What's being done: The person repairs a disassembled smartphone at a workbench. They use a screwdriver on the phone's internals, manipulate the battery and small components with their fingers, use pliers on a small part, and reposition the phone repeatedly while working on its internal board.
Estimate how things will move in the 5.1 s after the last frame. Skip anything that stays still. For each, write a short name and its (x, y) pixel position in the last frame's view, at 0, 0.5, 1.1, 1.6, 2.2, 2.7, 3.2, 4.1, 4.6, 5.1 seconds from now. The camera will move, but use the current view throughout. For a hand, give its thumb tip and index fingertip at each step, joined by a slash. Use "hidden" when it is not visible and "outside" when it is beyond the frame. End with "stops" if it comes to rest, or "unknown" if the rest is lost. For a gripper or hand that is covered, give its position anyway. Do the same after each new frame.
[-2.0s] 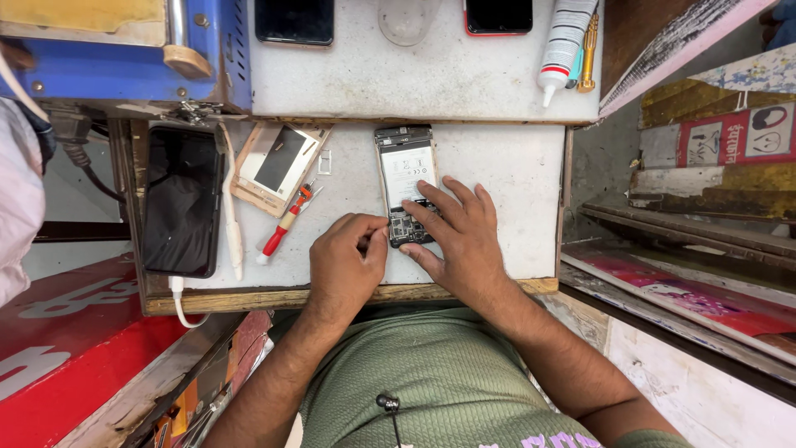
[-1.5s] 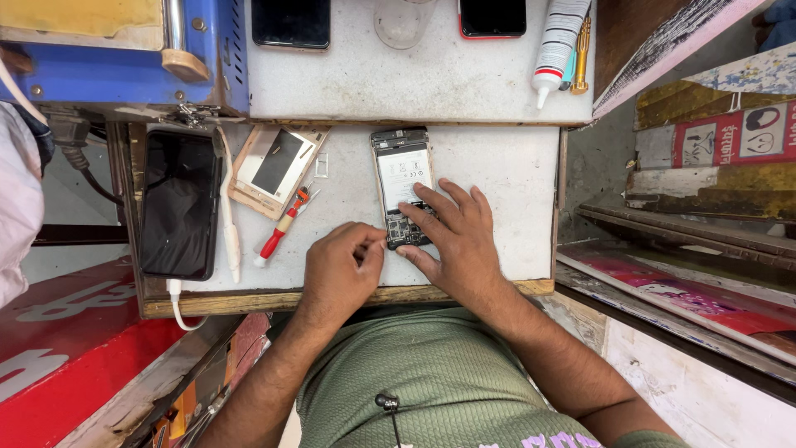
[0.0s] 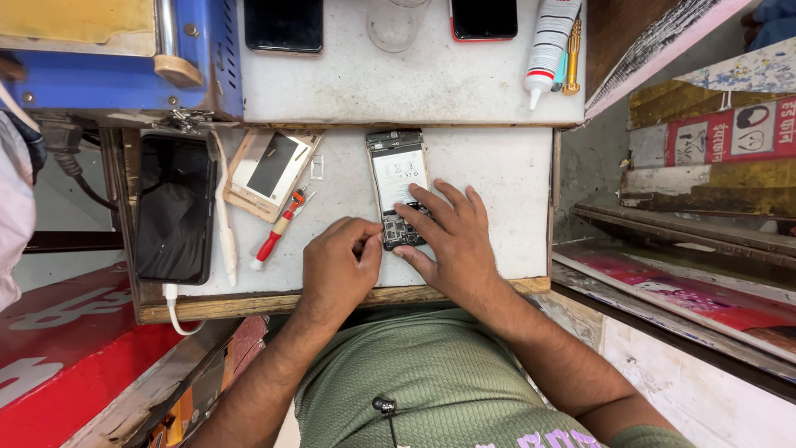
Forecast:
thin metal pry blade: hidden hidden hidden hidden hidden hidden (211, 119) (366, 221) (374, 224) (168, 144)
left hand: (377, 237)/(377, 231) (379, 242)/(379, 237) (379, 231)/(378, 221) (376, 233)/(377, 225) (342, 217)/(343, 208) (230, 124)/(218, 135) (234, 125)/(227, 129) (362, 232)/(363, 204) (368, 228)/(366, 206) (186, 147)/(169, 129)

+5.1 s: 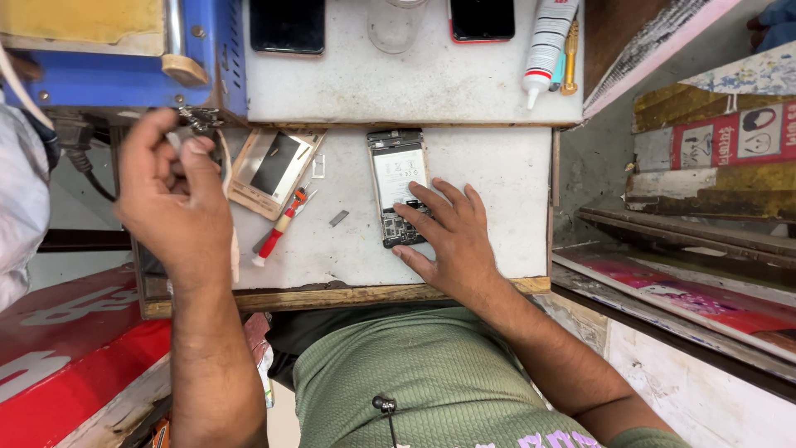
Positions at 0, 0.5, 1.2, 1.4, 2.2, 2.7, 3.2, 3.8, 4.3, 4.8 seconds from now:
opened smartphone with exposed battery and board: (400, 187) (400, 187) (400, 187) (400, 186) (412, 198) (429, 203) (432, 205) (427, 204) (421, 204) (418, 206)
thin metal pry blade: (175, 142) (213, 184) (365, 239) (372, 238) (374, 246) (394, 258) (393, 250) (388, 245) stops
left hand: (192, 145)/(176, 127) (233, 168)/(218, 170) (373, 240)/(370, 233) (381, 245)/(382, 244) (373, 255)/(388, 249) (403, 261)/(399, 245) (392, 258)/(387, 244) stops
right hand: (397, 256)/(397, 209) (396, 257)/(398, 211) (405, 249)/(404, 206) (424, 242)/(421, 200) (436, 229)/(424, 183) (442, 240)/(431, 187) (435, 243)/(430, 199) (432, 243)/(429, 201) stops

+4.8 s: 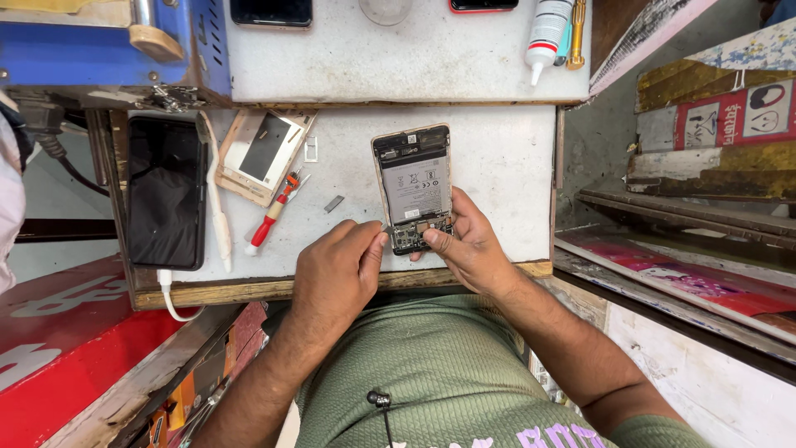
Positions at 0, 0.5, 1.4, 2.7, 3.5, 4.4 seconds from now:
left hand: (384, 240)/(379, 228) (385, 236)/(384, 227) (385, 235)/(379, 227) (386, 233)/(383, 229) (392, 230)/(397, 238) (383, 242)/(388, 245)
right hand: (428, 231)/(422, 184) (430, 228)/(424, 183) (431, 227)/(428, 184) (430, 228)/(426, 183) (430, 221)/(426, 179) (447, 217)/(426, 174)

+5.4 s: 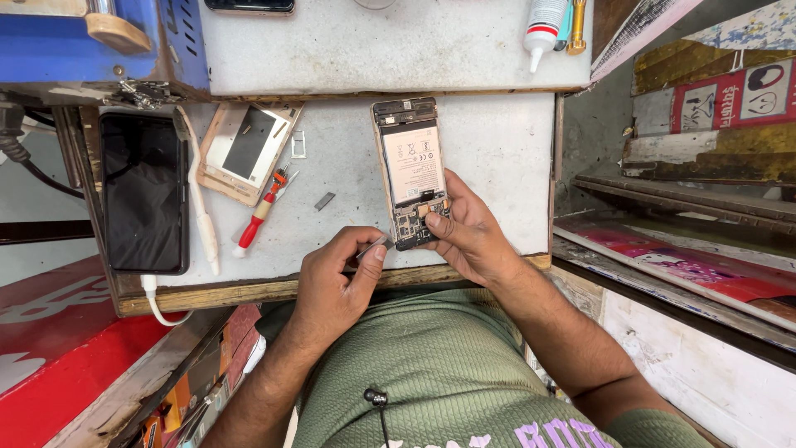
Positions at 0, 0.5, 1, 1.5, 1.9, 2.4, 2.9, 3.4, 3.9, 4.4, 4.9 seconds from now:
opened smartphone with exposed battery and board: (413, 173) (407, 174) (403, 174) (402, 171) (401, 171) (399, 177) (401, 180) (398, 179) (410, 178) (416, 174) (437, 184)
right hand: (430, 214)/(418, 168) (429, 211)/(414, 167) (425, 212)/(414, 167) (423, 217)/(416, 166) (420, 222)/(416, 167) (420, 228)/(418, 174) (420, 225)/(416, 178) (416, 227)/(413, 175) (428, 220)/(415, 171) (424, 229)/(423, 163) (426, 243)/(437, 161)

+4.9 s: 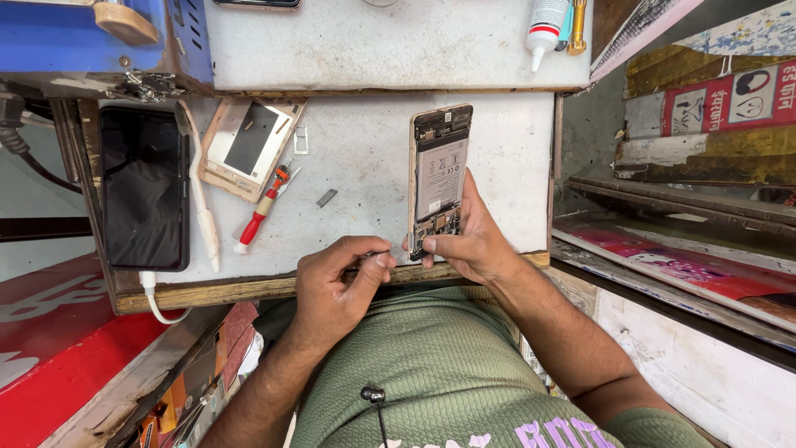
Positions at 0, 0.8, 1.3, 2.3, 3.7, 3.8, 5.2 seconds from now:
opened smartphone with exposed battery and board: (438, 182) (438, 190) (433, 193) (409, 190) (402, 188) stops
thin metal pry blade: (377, 254) (383, 246) (380, 243) (386, 239) (397, 234) stops
left hand: (382, 257)/(387, 246) (387, 248)/(385, 241) (387, 245)/(382, 233) (379, 243)/(376, 228) (379, 239)/(391, 227) (379, 238)/(390, 226) (375, 246)/(390, 231)
right hand: (428, 240)/(438, 160) (419, 245)/(441, 166) (410, 242)/(436, 174) (409, 248)/(420, 180) (410, 245)/(415, 172) (411, 245)/(416, 173) (409, 249)/(414, 178)

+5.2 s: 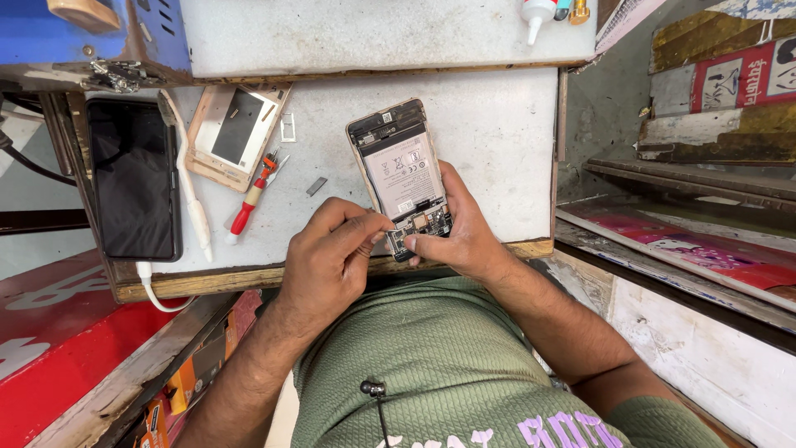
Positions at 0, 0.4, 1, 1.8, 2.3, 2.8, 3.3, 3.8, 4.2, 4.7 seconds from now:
opened smartphone with exposed battery and board: (400, 178) (400, 178) (413, 178) (428, 191) (426, 179) (426, 177) (430, 173) (440, 169) (441, 179) (454, 184)
thin metal pry blade: (392, 228) (400, 234) (374, 234) (384, 224) (389, 217) (388, 214) (382, 218) (392, 222) (394, 243) (414, 254)
left hand: (373, 235)/(387, 219) (378, 236)/(391, 222) (377, 234)/(377, 217) (381, 231)/(379, 214) (384, 223)/(387, 210) (386, 220)/(386, 209) (392, 216)/(392, 208) (404, 226)/(401, 215) (391, 246)/(395, 241) (412, 261)/(411, 248)
right hand: (409, 238)/(415, 164) (411, 237)/(416, 162) (410, 234)/(425, 166) (409, 235)/(437, 185) (416, 231)/(438, 172) (417, 229)/(440, 167) (422, 226)/(442, 167) (432, 227)/(442, 158) (447, 241)/(434, 158) (440, 249)/(434, 166)

